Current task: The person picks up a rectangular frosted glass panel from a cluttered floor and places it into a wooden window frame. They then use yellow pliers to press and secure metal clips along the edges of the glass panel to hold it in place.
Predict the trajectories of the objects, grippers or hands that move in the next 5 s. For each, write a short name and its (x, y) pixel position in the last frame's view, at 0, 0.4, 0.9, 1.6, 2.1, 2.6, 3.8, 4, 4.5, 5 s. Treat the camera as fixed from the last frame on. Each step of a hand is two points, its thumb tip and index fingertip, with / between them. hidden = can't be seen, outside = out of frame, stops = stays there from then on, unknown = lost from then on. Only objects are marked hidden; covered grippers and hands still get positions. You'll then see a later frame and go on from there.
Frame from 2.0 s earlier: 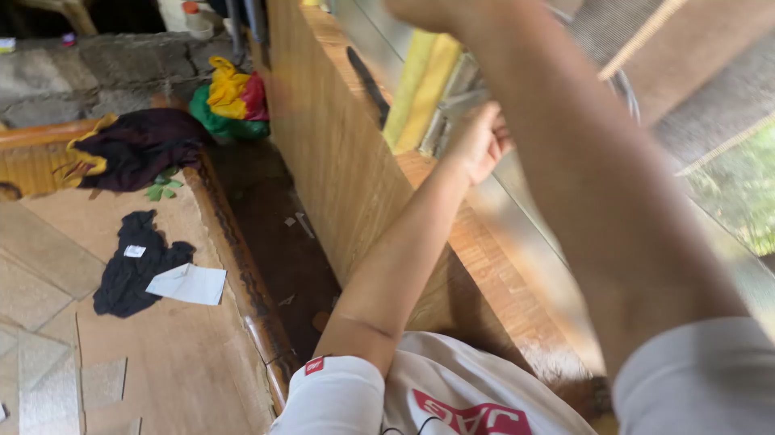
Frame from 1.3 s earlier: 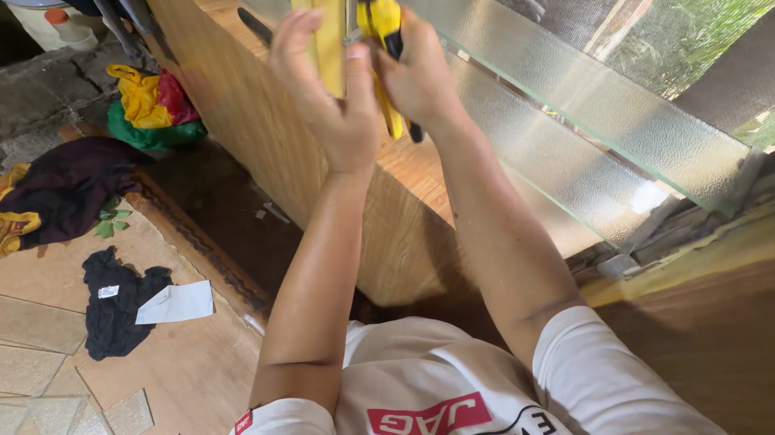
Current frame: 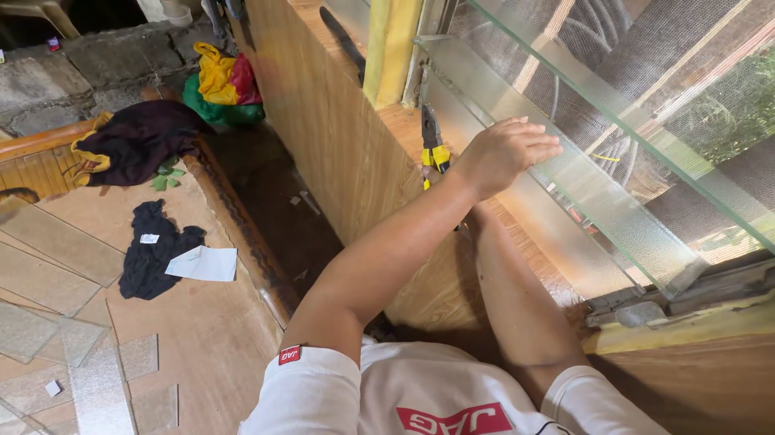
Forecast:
yellow-handled pliers: (435, 155) (439, 151) (445, 159) (443, 158) (445, 158) (458, 159) (447, 164) (446, 169) (446, 165) (438, 166)
frosted glass louver slat: (630, 115) (612, 109) (614, 137) (629, 145) (629, 145) (629, 145) (603, 124) (608, 132) (619, 121) (519, 42)
frosted glass louver slat: (563, 169) (566, 167) (564, 175) (556, 151) (556, 151) (556, 151) (540, 150) (535, 154) (554, 161) (542, 154)
left hand: (532, 155)/(556, 146) (549, 154)/(552, 121) (531, 187)/(512, 139) (706, 205)/(737, 122) outside outside outside/(769, 277) (709, 354)/(691, 337) (631, 340)/(635, 333) (579, 278)/(578, 253)
right hand: (418, 165)/(434, 150) (425, 160)/(431, 160) (433, 166)/(434, 166) (432, 162)/(432, 162) (434, 161)/(432, 162) (447, 160)/(446, 161) (436, 166)/(434, 166) (435, 170)/(433, 171) (436, 168)/(432, 165) (427, 171)/(425, 168)

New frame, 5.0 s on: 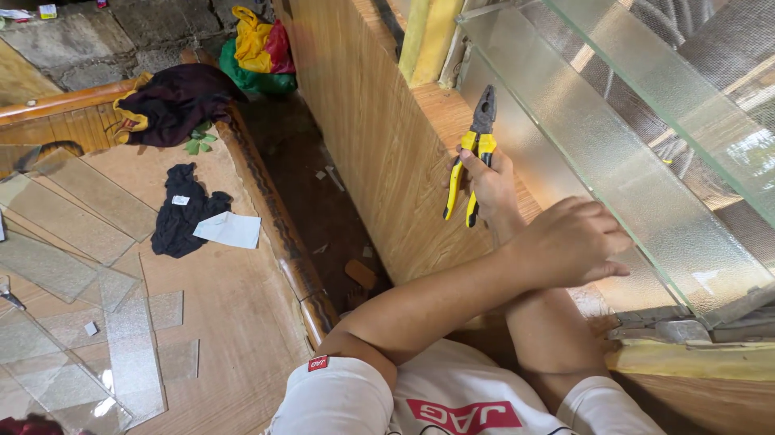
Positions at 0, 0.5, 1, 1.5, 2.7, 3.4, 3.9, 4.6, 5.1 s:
yellow-handled pliers: (476, 147) (434, 116) (447, 108) (439, 114) hidden hidden hidden hidden hidden
left hand: (623, 278)/(624, 251) (511, 145)/(508, 125) (408, 129)/(399, 115) (416, 126)/(413, 105) (203, 86)/(175, 63) (89, 105)/(54, 95) (74, 118)/(32, 114) (73, 119)/(44, 118) (70, 127)/(50, 129)
right hand: (464, 151)/(461, 148) (438, 134)/(438, 119) (437, 136)/(454, 90) (434, 135)/(447, 100) (201, 92)/(188, 79) (104, 100)/(92, 91) (80, 110)/(73, 104) (60, 109)/(55, 103) (33, 102)/(22, 89)

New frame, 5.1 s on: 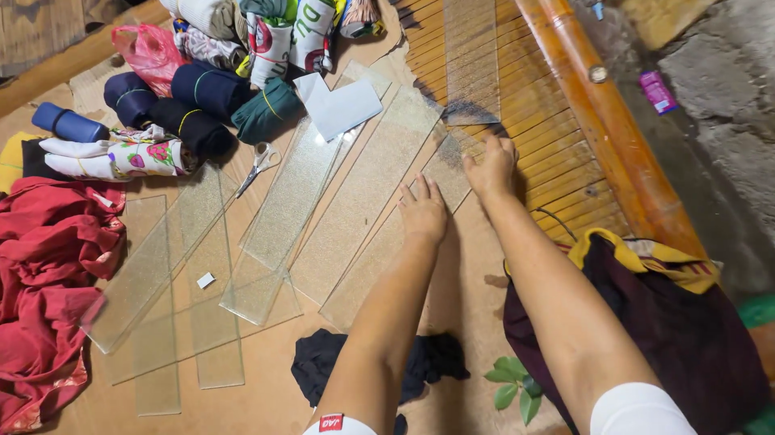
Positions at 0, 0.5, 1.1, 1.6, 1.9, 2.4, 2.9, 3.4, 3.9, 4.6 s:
frosted glass panel: (471, 58) (470, 28) (473, 25) (511, 68) (531, 117) (566, 140) (589, 200) (672, 251) outside outside
maroon and yellow garment: (660, 332) (660, 332) (660, 332) (660, 332) (660, 332) (605, 263) (650, 299) (536, 334) stops
left hand: (438, 204)/(431, 179) (451, 187)/(442, 162) (447, 188)/(437, 164) (452, 163)/(438, 161) (496, 152)/(500, 144) (531, 187)/(528, 168) (553, 224)/(546, 202) (593, 261)/(595, 235) (659, 273)/(618, 206) outside
right hand: (466, 156)/(485, 137) (455, 109)/(490, 82) (465, 113)/(500, 85) (544, 130)/(499, 126) (571, 183)/(521, 167) (553, 261)/(569, 245) (615, 276)/(625, 270) (640, 314)/(624, 282) (690, 425)/(686, 388) outside

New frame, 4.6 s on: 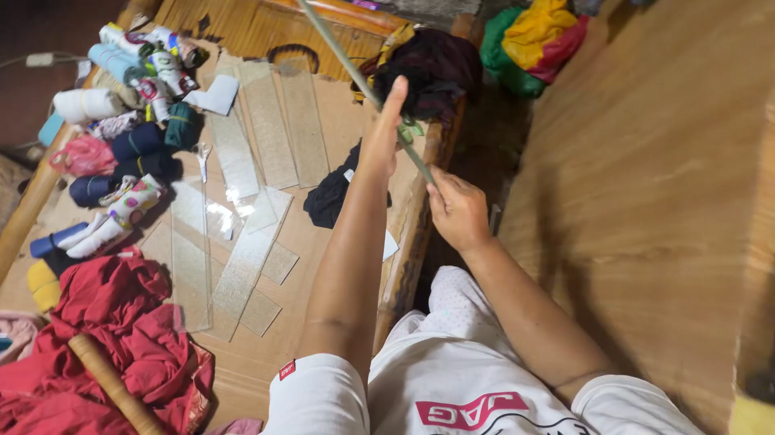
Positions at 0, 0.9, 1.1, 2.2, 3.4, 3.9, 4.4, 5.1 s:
frosted glass panel: (361, 85) (570, 247) (655, 342) outside outside outside outside hidden
left hand: (398, 88)/(387, 97) (577, 323)/(558, 218) (621, 379)/(617, 258) outside outside outside outside unknown
right hand: (431, 185)/(431, 168) outside/(611, 380) outside outside unknown

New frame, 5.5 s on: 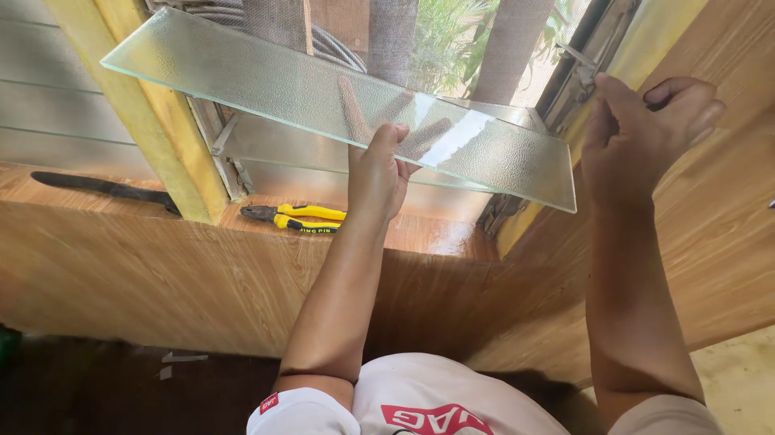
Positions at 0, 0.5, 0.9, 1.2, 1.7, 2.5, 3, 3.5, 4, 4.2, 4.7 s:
frosted glass panel: (349, 109) (346, 98) (356, 96) (362, 93) (354, 79) (355, 72) (379, 82) (351, 74) (333, 65) (329, 64) (390, 75)
left hand: (400, 129)/(395, 106) (412, 126)/(399, 96) (407, 117)/(403, 92) (400, 112)/(398, 86) (392, 91)/(363, 58) (387, 76)/(379, 64) (394, 83)/(395, 81) (391, 86)/(385, 58) (387, 72)/(380, 48) (383, 79)/(368, 48) (414, 77)/(412, 71)
right hand: (608, 116)/(598, 98) (584, 115)/(578, 101) (591, 105)/(585, 92) (623, 99)/(623, 83) (545, 152)/(608, 112) (531, 119)/(567, 86) (517, 119)/(519, 81) (542, 123)/(579, 87) (538, 109)/(567, 78) (530, 107)/(555, 79) (554, 131)/(535, 103)

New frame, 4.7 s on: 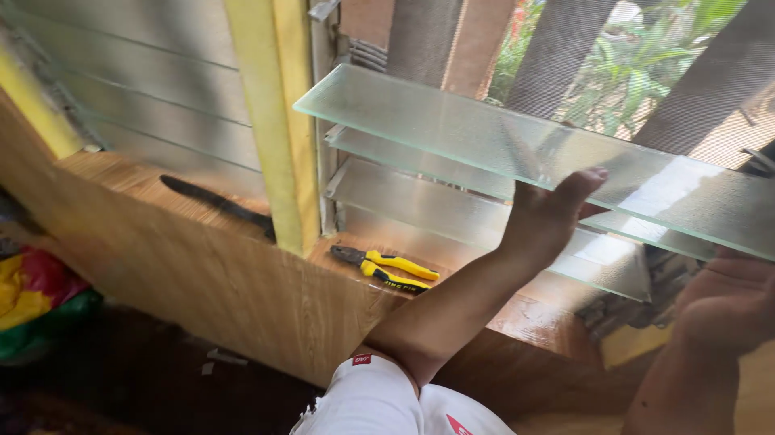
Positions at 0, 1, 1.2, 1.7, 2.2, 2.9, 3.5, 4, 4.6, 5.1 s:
frosted glass panel: (551, 157) (488, 148) (502, 132) (516, 96) (517, 74) (508, 138) (516, 142) (555, 158) (541, 160) (546, 142)
left hand: (595, 175)/(579, 159) (543, 240)/(541, 175) (454, 207)/(462, 184) (340, 65)/(326, 24) (335, 45)/(319, 36) (325, 96)/(302, 70) (320, 97)/(312, 76) (308, 113)/(308, 86) (319, 116)/(310, 91) (332, 106)/(306, 100)
right hand: outside/(743, 226) (720, 220)/(667, 155) (743, 209)/(695, 160) (637, 175)/(682, 162) (701, 168)/(695, 143) (722, 188)/(676, 138) (701, 217)/(684, 153) (682, 219)/(681, 145) (674, 221)/(671, 145) (701, 197)/(676, 138)

